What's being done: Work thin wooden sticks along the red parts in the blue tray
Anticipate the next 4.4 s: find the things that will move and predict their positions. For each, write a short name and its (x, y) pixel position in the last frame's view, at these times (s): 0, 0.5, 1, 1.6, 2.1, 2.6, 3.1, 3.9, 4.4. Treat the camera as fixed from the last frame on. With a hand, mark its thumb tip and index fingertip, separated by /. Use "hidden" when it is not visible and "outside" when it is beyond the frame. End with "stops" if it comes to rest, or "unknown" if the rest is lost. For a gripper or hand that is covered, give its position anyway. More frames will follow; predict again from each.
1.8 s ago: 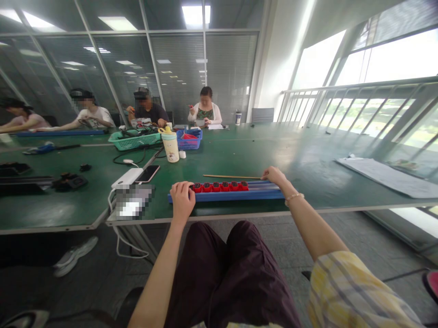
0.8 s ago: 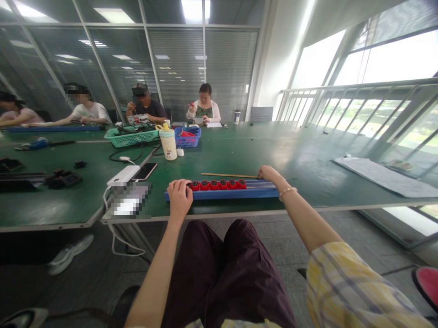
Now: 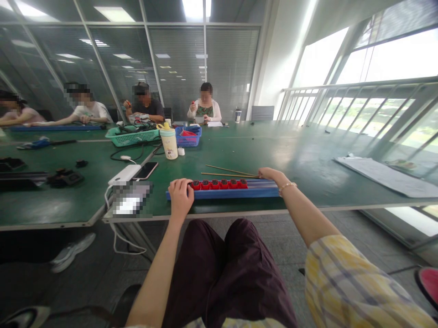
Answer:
bunch of thin wooden sticks: (233, 172) (233, 173) (233, 171) (233, 166) (233, 166) (237, 161) (239, 157) (232, 171) (232, 172)
right hand: (262, 178)/(259, 178) (262, 178)/(259, 179) (261, 174)/(258, 172) (265, 169)/(258, 167) (264, 167)/(257, 166) (269, 163)/(263, 162) (277, 178)/(270, 173) (271, 183)/(264, 180) (271, 183)/(264, 180)

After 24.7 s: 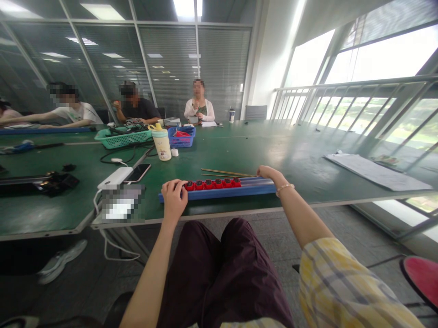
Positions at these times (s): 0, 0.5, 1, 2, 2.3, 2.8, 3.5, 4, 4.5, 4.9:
bunch of thin wooden sticks: (231, 173) (230, 171) (229, 172) (236, 152) (228, 159) (221, 176) stops
right hand: (260, 177)/(256, 178) (258, 173)/(254, 173) (258, 173)/(253, 174) (266, 160)/(262, 159) (263, 171)/(258, 171) (256, 179)/(252, 181) (256, 179)/(252, 180) (257, 178)/(252, 180) (261, 177)/(255, 177) (260, 177)/(254, 178)

